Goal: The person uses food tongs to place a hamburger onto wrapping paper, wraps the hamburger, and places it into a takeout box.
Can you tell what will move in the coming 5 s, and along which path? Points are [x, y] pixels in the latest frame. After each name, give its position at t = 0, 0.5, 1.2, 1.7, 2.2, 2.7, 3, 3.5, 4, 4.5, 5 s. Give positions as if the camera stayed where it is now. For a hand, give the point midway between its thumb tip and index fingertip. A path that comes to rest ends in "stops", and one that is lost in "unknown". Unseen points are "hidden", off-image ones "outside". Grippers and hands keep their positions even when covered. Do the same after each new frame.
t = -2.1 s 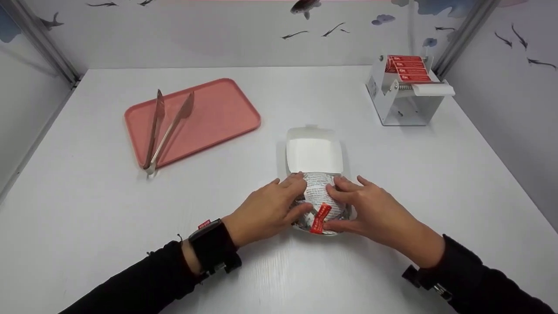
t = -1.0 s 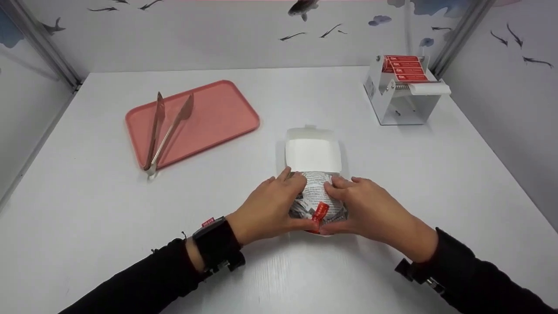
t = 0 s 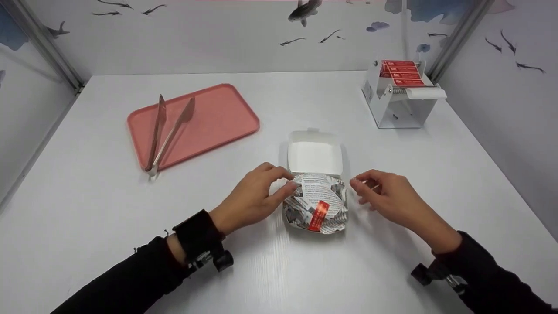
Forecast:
green and white takeout box: [316, 181] [314, 179] [308, 147] [310, 145] [305, 155] [297, 148] [302, 144] [306, 145] [304, 147] stops
hamburger wrapped in printed paper: [316, 203] [317, 199] [308, 172] [304, 175] [303, 186] hidden hidden hidden hidden hidden hidden
left hand: [299, 187] [299, 197] [304, 162] [303, 165] [295, 150] [287, 143] [285, 132] [289, 137] [290, 137] [290, 141] [287, 134]
right hand: [352, 187] [336, 192] [323, 158] [336, 114] [317, 143] [314, 166] [317, 158] [323, 150] [318, 146] [310, 147] [312, 140]

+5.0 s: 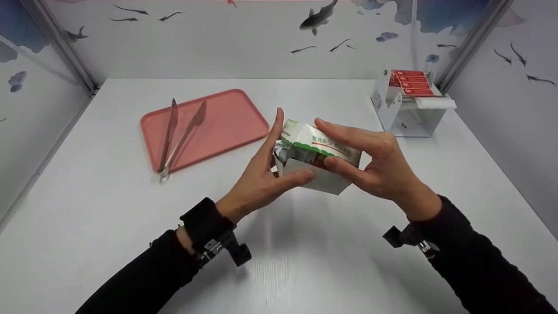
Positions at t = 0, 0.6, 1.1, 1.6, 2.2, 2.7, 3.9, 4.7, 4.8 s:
green and white takeout box: [317, 156] [309, 154] [307, 151] [313, 135] [316, 136] [310, 139] [315, 150] [321, 158] [321, 158]
left hand: [300, 139] [297, 137] [304, 137] [301, 128] [306, 131] [303, 133] [305, 147] [324, 144] [324, 144]
right hand: [325, 146] [322, 155] [321, 156] [349, 151] [344, 151] [337, 158] [336, 144] [335, 150] [335, 150]

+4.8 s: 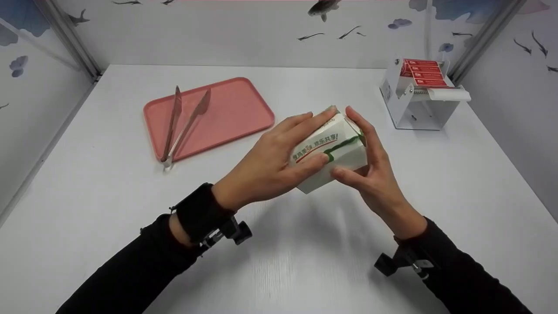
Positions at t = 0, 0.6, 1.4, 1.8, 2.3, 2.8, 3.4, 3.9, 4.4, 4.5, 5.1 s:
green and white takeout box: [329, 150] [330, 147] [330, 148] [332, 144] [332, 146] [332, 146] [336, 133] [321, 136] stops
left hand: [333, 136] [333, 135] [340, 137] [345, 140] [339, 140] [338, 140] [306, 111] [292, 115] [296, 121] [298, 123] [298, 135]
right hand: [343, 142] [344, 142] [343, 143] [346, 141] [347, 143] [348, 142] [358, 136] [342, 149] [337, 151] [337, 151] [340, 144]

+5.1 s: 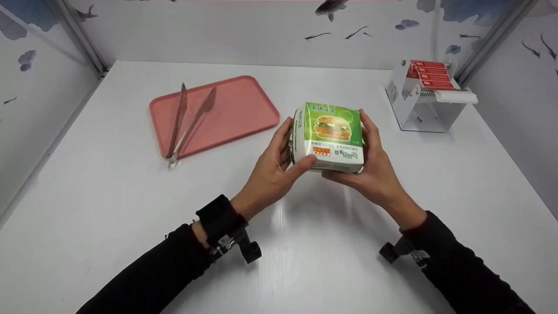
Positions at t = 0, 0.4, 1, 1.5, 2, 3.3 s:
green and white takeout box: [327, 138] [332, 137] [334, 137] [328, 133] [317, 136] [307, 147]
left hand: [304, 134] [300, 131] [303, 137] [307, 134] [298, 133] [291, 146]
right hand: [345, 144] [349, 145] [351, 144] [346, 141] [339, 144] [333, 146]

